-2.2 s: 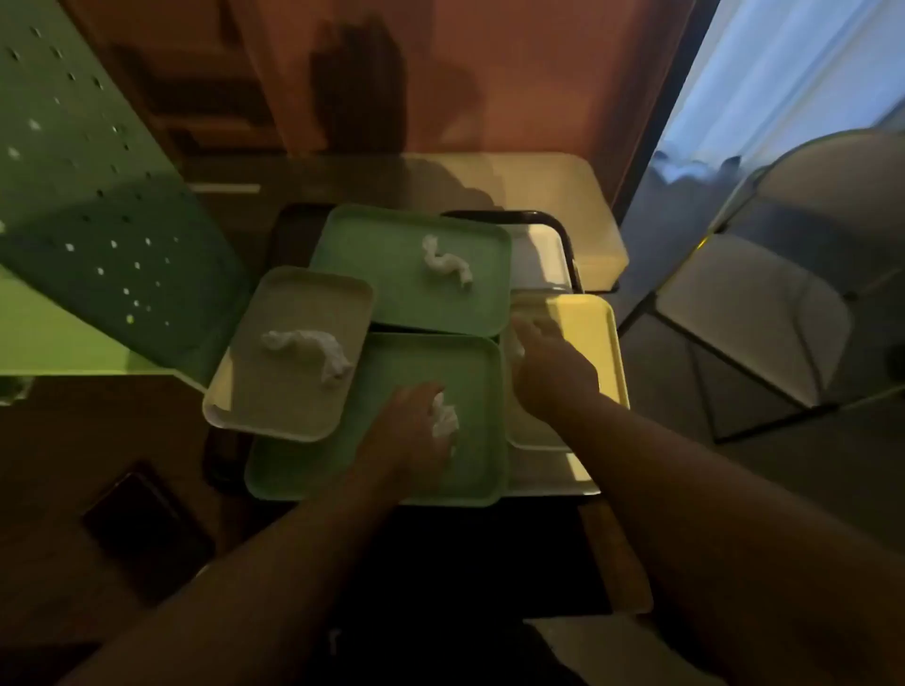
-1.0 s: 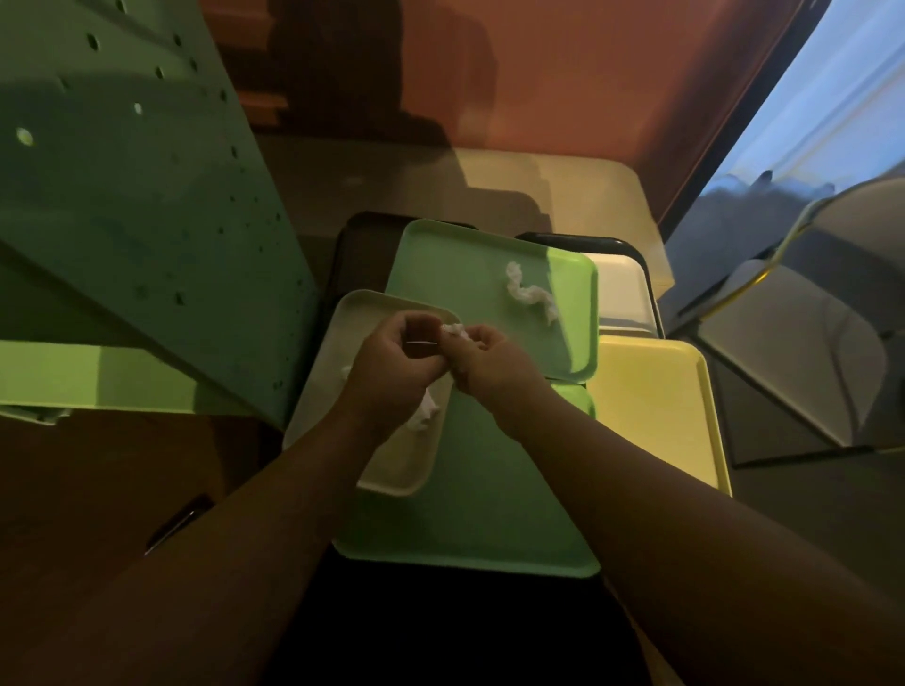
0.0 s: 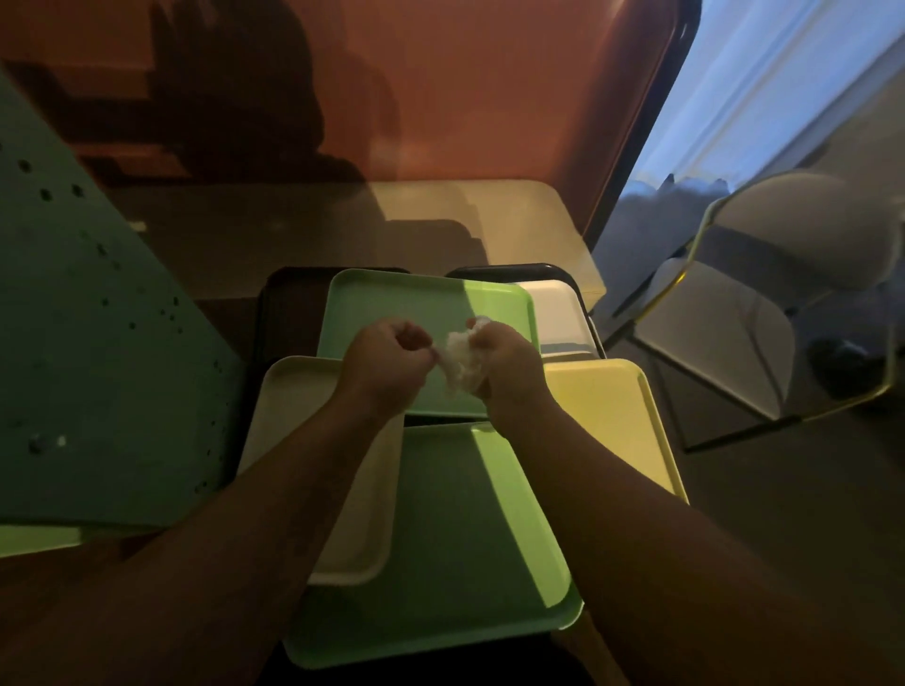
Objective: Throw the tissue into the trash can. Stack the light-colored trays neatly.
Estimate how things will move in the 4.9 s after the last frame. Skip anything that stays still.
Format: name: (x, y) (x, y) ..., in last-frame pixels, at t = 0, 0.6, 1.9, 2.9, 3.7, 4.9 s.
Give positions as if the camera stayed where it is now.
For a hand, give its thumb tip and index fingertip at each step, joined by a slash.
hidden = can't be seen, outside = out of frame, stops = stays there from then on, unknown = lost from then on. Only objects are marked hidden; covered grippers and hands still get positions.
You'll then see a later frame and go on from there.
long twisted white tissue: (452, 362) (677, 431) hidden hidden hidden hidden
twisted white tissue: (468, 354) (657, 418) hidden hidden hidden hidden
small yellow tray: (322, 467) (322, 467) (322, 467) (322, 467) (322, 467) (484, 396)
left hand: (432, 350)/(431, 344) (644, 451)/(658, 441) outside (815, 518)/(834, 473) (385, 481)/(382, 470) (410, 402)/(416, 367)
right hand: (471, 337)/(459, 330) (636, 440)/(623, 433) outside (864, 503)/(819, 507) (454, 481)/(448, 480) (557, 396)/(547, 401)

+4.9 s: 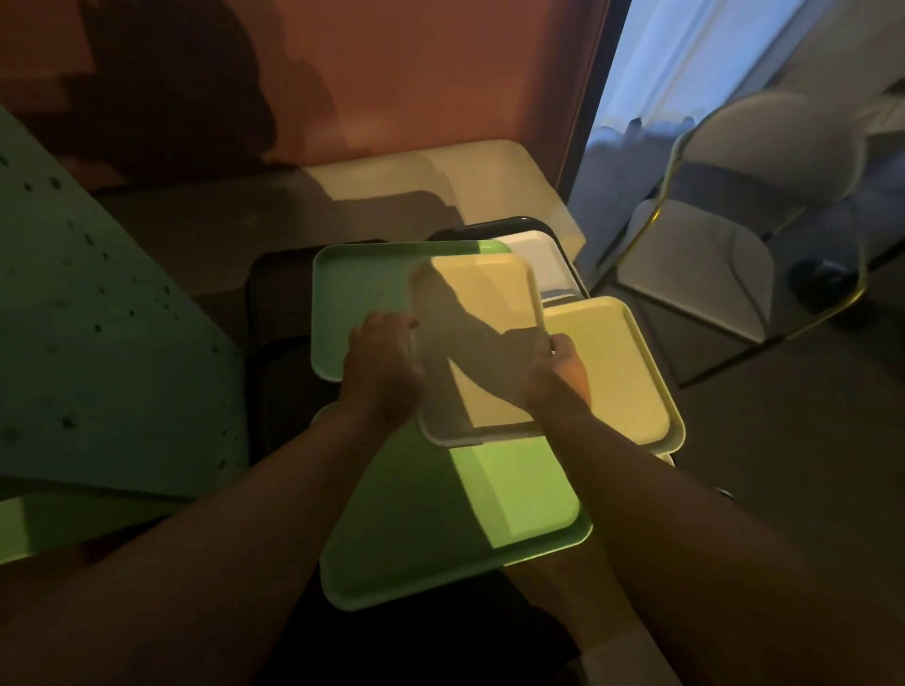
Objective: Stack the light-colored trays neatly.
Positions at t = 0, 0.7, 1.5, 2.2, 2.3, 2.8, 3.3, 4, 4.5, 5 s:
small yellow tray: (478, 347) (594, 355) (609, 287) (514, 278) (483, 314) (440, 425) (431, 440) (418, 463) (412, 472) (411, 462)
small yellow tray: (615, 375) (615, 375) (632, 294) (519, 282) (487, 318) (441, 427) (431, 443) hidden hidden hidden
green tray: (445, 495) (445, 495) (445, 495) (445, 495) (445, 495) (445, 495) (445, 495) (425, 491) stops
left hand: (408, 361)/(409, 328) (497, 376)/(495, 343) (437, 368)/(438, 349) (322, 432)/(329, 421) (319, 432)/(330, 421) (342, 391)/(338, 393) (333, 381)/(330, 393) (343, 392)/(339, 384) (346, 401)/(355, 385) (345, 380)/(350, 371)
right hand: (547, 337)/(538, 344) (641, 375)/(644, 366) (668, 328)/(678, 305) (601, 264)/(589, 245) (559, 271)/(543, 256) (465, 354)/(445, 356) (439, 374)/(417, 368) (431, 386)/(412, 376) (430, 390)/(417, 381) (430, 384)/(434, 382)

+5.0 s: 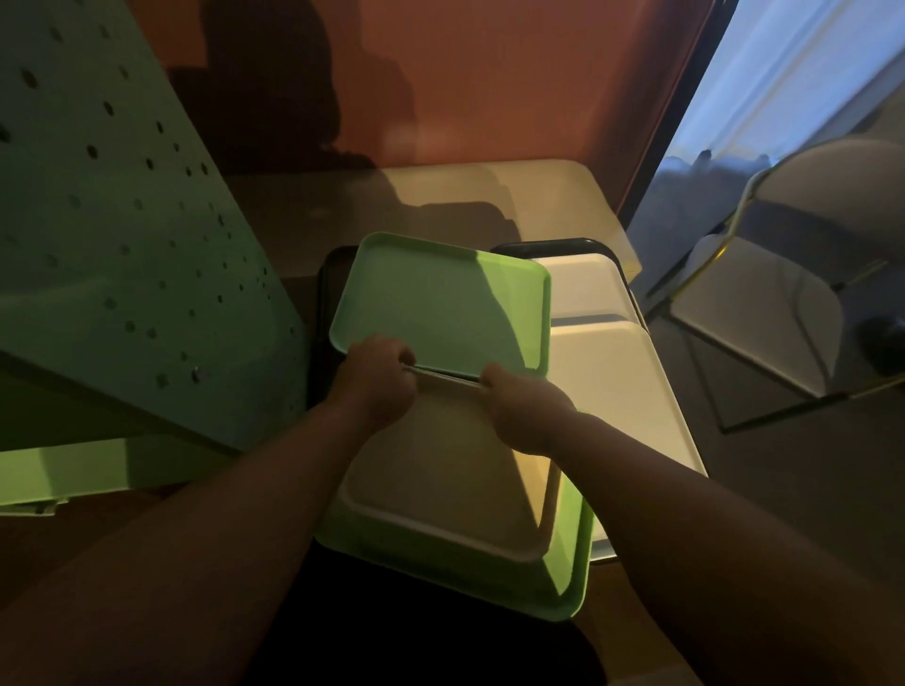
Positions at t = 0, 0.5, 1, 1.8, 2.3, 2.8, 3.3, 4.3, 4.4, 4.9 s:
small yellow tray: (450, 464) (464, 299) (444, 297) (496, 331) (582, 368) (623, 403) (605, 365) (520, 355) (476, 374) (425, 410)
green tray: (455, 495) (462, 339) (439, 333) (484, 366) (558, 397) (594, 429) (577, 395) (491, 379) (447, 400) (410, 428)
green tray: (444, 307) (444, 307) (444, 307) (505, 341) (601, 396) (663, 433) (649, 387) (532, 384) (477, 409) hidden
medium white tray: (619, 424) (619, 424) (619, 424) (619, 424) (619, 424) (674, 536) hidden hidden hidden hidden
left hand: (405, 375)/(409, 367) (382, 335)/(346, 309) (405, 350)/(408, 338) (427, 337)/(420, 325) (493, 348)/(466, 326) (560, 420)/(523, 409) (549, 363)/(510, 378) (474, 339)/(407, 340) (426, 357)/(358, 362) (384, 408)/(312, 386)
right hand: (483, 390)/(486, 389) (512, 265)/(508, 270) (478, 254)/(469, 257) (539, 295)/(548, 311) (631, 351)/(624, 369) (681, 402)/(671, 411) (662, 360)/(650, 367) (556, 358)/(559, 363) (514, 373)/(521, 378) (462, 401)/(490, 399)

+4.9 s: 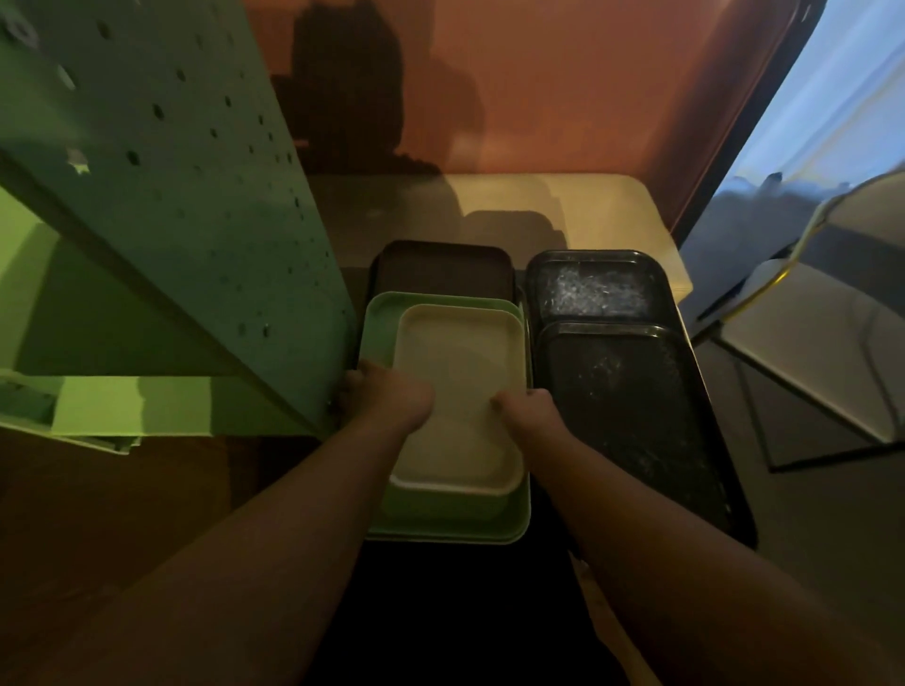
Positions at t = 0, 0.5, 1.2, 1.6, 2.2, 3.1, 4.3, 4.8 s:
small yellow tray: (458, 399) (453, 403) (451, 311) (446, 309) (440, 309) (571, 346) (705, 403) outside
small yellow tray: hidden hidden hidden hidden hidden hidden (734, 358) outside
green tray: (443, 417) (437, 425) (440, 331) (435, 327) (435, 331) (548, 357) (719, 352) outside
medium white tray: hidden hidden hidden hidden hidden hidden (817, 276) outside
dark brown tray: (443, 272) (443, 272) hidden hidden hidden (620, 207) (777, 265) outside
left hand: (420, 392)/(357, 365) (427, 393)/(369, 359) (422, 341)/(368, 309) (425, 350)/(370, 313) (422, 344)/(369, 326) (507, 357)/(497, 326) (634, 391)/(665, 340) outside/(904, 59)
right hand: (494, 394)/(522, 396) (489, 393)/(499, 395) (483, 296)/(497, 305) (470, 280)/(501, 302) (475, 297)/(487, 305) (630, 369)/(620, 360) (763, 431)/(781, 384) outside

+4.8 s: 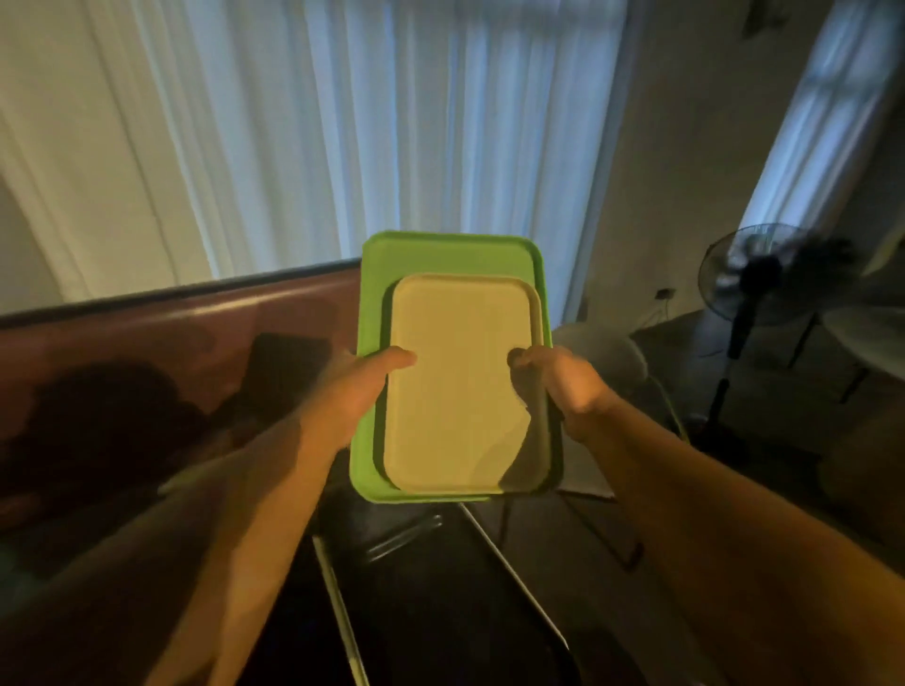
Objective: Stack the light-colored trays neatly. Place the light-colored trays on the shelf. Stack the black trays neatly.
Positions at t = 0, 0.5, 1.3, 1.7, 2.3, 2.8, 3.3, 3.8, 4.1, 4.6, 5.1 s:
small yellow tray: (464, 385) (255, 4) outside outside outside stops
small yellow tray: (401, 370) (267, 57) outside hidden hidden hidden hidden hidden hidden hidden hidden
green tray: (452, 365) (267, 94) outside outside outside stops
green tray: hidden (259, 104) outside hidden hidden hidden hidden hidden hidden hidden hidden
medium white tray: hidden (261, 126) outside outside hidden hidden hidden hidden hidden hidden hidden
medium white tray: (397, 365) (264, 148) outside outside hidden hidden hidden hidden hidden hidden hidden
dark brown tray: hidden (267, 171) outside outside hidden hidden hidden hidden hidden hidden hidden
dark brown tray: (400, 372) (269, 191) outside outside hidden hidden hidden hidden hidden hidden hidden
black tray: (452, 615) (452, 615) (452, 615) (452, 615) (452, 615) (452, 615) (431, 596) (406, 536) (404, 528) (281, 664) outside
black tray: (382, 523) (382, 523) (382, 523) (382, 523) (382, 523) (382, 523) (382, 523) (382, 523) (414, 552) (299, 682) outside
left hand: (420, 362)/(405, 363) outside/(62, 19) unknown
right hand: (511, 361)/(514, 370) outside/(348, 44) outside outside (341, 319)/(355, 313) (492, 596)/(508, 567) (510, 575)/(517, 569) (473, 537)/(473, 516) (467, 520)/(474, 526) (386, 616)/(390, 626) outside

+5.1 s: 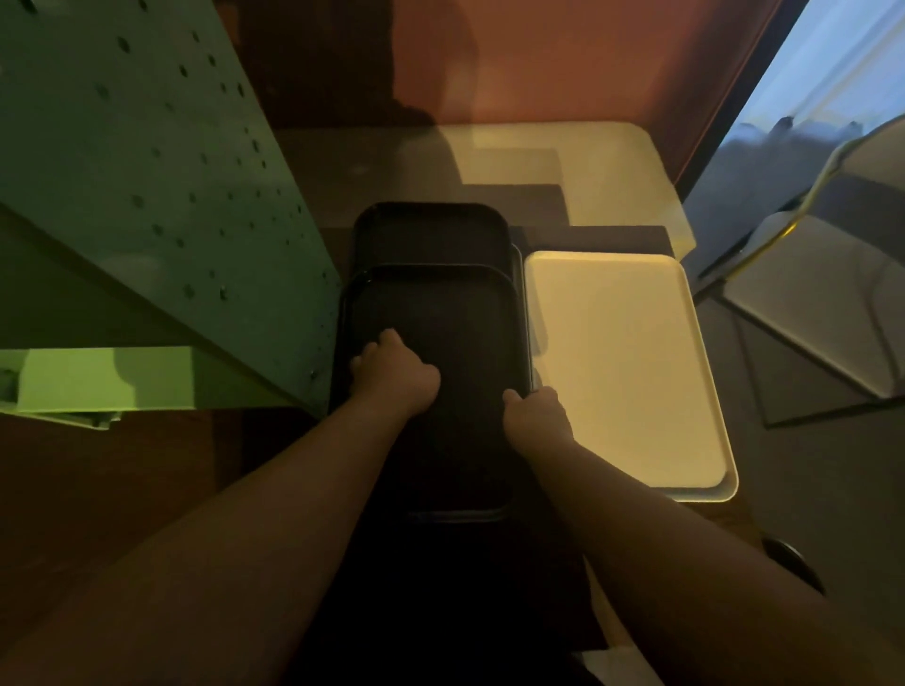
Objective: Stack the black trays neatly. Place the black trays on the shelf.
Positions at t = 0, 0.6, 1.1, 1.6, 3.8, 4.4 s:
black tray: (428, 392) (439, 278) (435, 284) (529, 255) hidden hidden
black tray: (428, 397) (436, 309) (436, 315) (514, 267) outside (35, 234)
black tray: (431, 236) hidden hidden hidden outside hidden
left hand: (420, 369)/(383, 329) (432, 317)/(397, 276) (425, 335)/(393, 306) (427, 262)/(393, 260) unknown
right hand: (510, 391)/(527, 400) (517, 297)/(519, 307) (507, 300)/(513, 319) (620, 249)/(612, 270) outside (20, 405)/(67, 337)

